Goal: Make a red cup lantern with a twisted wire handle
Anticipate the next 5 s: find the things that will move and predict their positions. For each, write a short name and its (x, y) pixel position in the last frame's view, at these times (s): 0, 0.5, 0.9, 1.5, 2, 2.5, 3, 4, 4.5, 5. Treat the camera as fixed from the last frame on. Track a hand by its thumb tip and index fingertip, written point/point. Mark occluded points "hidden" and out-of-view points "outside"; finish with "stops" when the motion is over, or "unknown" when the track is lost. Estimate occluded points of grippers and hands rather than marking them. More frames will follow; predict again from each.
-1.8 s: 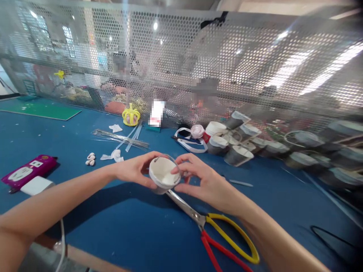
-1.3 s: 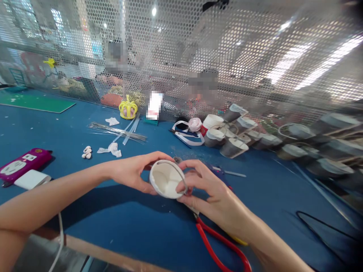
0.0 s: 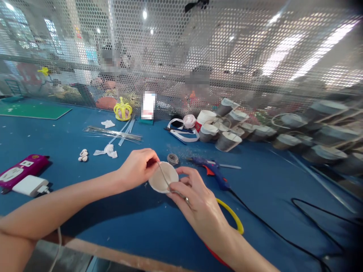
gray-wrapped paper cup with handle: (163, 178) (164, 178) (164, 176) (165, 178) (163, 179) (161, 182) (160, 182) (159, 193) stops
left hand: (158, 162)/(159, 166) (158, 162)/(157, 166) (157, 161)/(157, 165) (160, 162)/(161, 165) (162, 171)/(158, 167) (151, 143)/(145, 147) (152, 151)/(146, 154) (169, 181)/(165, 189) (169, 183)/(165, 192) (167, 172)/(170, 167)
right hand: (174, 188)/(169, 191) (174, 189)/(169, 192) (174, 189)/(170, 189) (173, 190)/(168, 190) (171, 191)/(168, 194) (174, 188)/(174, 188) (174, 188)/(174, 187) (173, 187)/(172, 194) (170, 187)/(173, 198) (170, 185)/(171, 193)

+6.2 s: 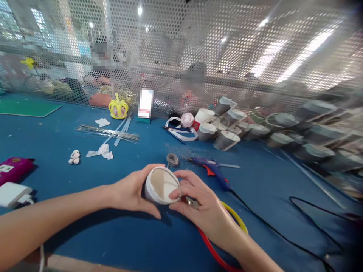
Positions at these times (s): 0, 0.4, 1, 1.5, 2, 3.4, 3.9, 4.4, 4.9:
gray-wrapped paper cup with handle: (162, 186) (161, 189) (163, 182) (161, 185) (171, 187) (167, 170) (192, 155) (180, 166) (179, 166)
left hand: (159, 217)/(165, 165) (160, 211)/(166, 170) (159, 185)/(157, 168) (155, 165)/(155, 170) (166, 161)/(164, 167) (159, 152)/(159, 158) (177, 160)/(163, 160) (183, 192)/(183, 146) (179, 185)/(179, 150)
right hand: (171, 201)/(171, 201) (175, 201)/(173, 202) (176, 194)/(172, 196) (174, 196)/(166, 195) (186, 197)/(176, 200) (175, 191)/(173, 171) (204, 167)/(205, 169) (191, 181)/(191, 174) (209, 171)/(206, 169)

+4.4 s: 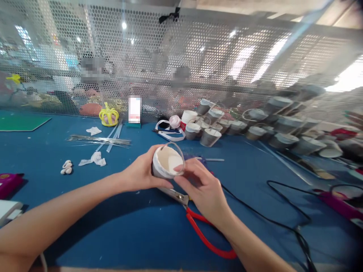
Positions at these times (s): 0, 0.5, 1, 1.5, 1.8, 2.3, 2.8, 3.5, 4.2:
gray-wrapped paper cup with handle: (167, 162) (167, 164) (160, 157) (169, 154) (198, 136) (200, 141) (198, 142) (162, 157) (164, 161)
left hand: (171, 186)/(168, 145) (168, 181)/(166, 149) (166, 173)/(159, 146) (166, 172)/(156, 141) (160, 163)/(160, 150) (152, 156)/(152, 154) (154, 155)/(152, 150) (172, 178)/(164, 138) (172, 183)/(167, 137)
right hand: (176, 174)/(177, 169) (190, 164)/(189, 163) (190, 157)/(185, 154) (186, 138)/(186, 145) (208, 128)/(207, 132) (208, 131)/(207, 136) (205, 134)/(207, 137) (166, 131)/(166, 140) (166, 133)/(168, 145)

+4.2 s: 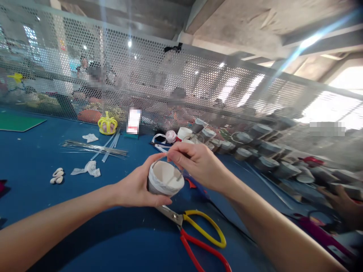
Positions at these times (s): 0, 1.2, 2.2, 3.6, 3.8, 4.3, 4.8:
gray-wrapped paper cup with handle: (165, 180) (195, 155) stops
red paper cup: (183, 134) (183, 134) hidden (151, 164) (140, 174) (139, 167) (138, 167)
scissors with red and yellow handles: (179, 220) (179, 220) (179, 220) (179, 220) (179, 220) (182, 224) (195, 213)
left hand: (170, 202)/(166, 154) (149, 162)/(153, 162) (146, 162)/(144, 167) (132, 176)/(135, 163) (141, 168)/(142, 159) (145, 166)/(145, 156) (148, 197)/(146, 200)
right hand: (167, 152)/(169, 163) (201, 144)/(200, 147) unknown

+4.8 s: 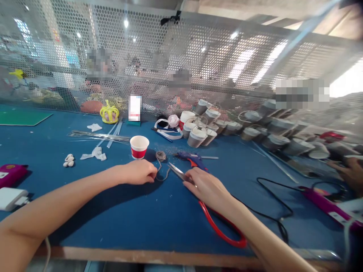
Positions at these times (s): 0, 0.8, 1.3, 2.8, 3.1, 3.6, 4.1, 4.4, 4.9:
red paper cup: (139, 148) (139, 148) (139, 148) (139, 148) (143, 147) (150, 173) (153, 170) (148, 164) (146, 161)
coil of gray cord: (161, 156) (162, 157) (164, 169) (153, 140) stops
blue hot glue gun: (195, 159) (195, 159) (195, 159) (195, 159) (195, 159) (196, 158) (194, 154) (197, 152) (187, 167)
left hand: (151, 176)/(150, 178) (153, 174)/(161, 164) (164, 174)/(168, 168) (154, 135)/(153, 130) (144, 155)/(146, 147) (150, 165)/(149, 168) (152, 176)/(154, 170) (148, 170)/(150, 167) (145, 167)/(150, 164)
right hand: (185, 181)/(186, 180) (166, 176)/(167, 180) (176, 183)/(170, 185) (180, 119)/(174, 116) (163, 131)/(159, 125) (196, 160)/(200, 166) (199, 161)/(197, 157) (187, 160)/(190, 169) (178, 176)/(182, 183)

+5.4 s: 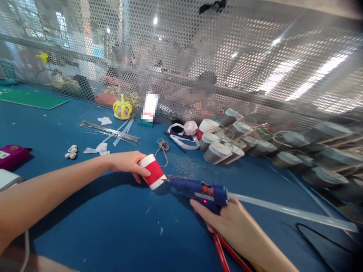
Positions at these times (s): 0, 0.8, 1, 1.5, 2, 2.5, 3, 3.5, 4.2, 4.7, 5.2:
red paper cup: (153, 172) (152, 172) (152, 172) (152, 172) (151, 172) (157, 163) (158, 161) stops
blue hot glue gun: (205, 193) (204, 195) (205, 192) (204, 191) (203, 190) (223, 188) (224, 188) (223, 187) (226, 187) (225, 188) (228, 180)
left hand: (151, 177)/(157, 174) (151, 178)/(156, 175) (151, 179)/(156, 176) (151, 179)/(156, 177) (153, 176)/(157, 178) (160, 167)/(160, 169) (161, 166)/(163, 167) (162, 164)/(165, 165) (164, 160)/(165, 162) stops
right hand: (191, 199)/(199, 213) (190, 199)/(197, 212) (190, 199)/(196, 211) (190, 198)/(198, 213) (190, 197)/(196, 210) (200, 194)/(211, 215) (200, 193)/(216, 218) (200, 191)/(209, 210) (201, 191)/(207, 207) (202, 190)/(206, 206) (202, 187)/(204, 202)

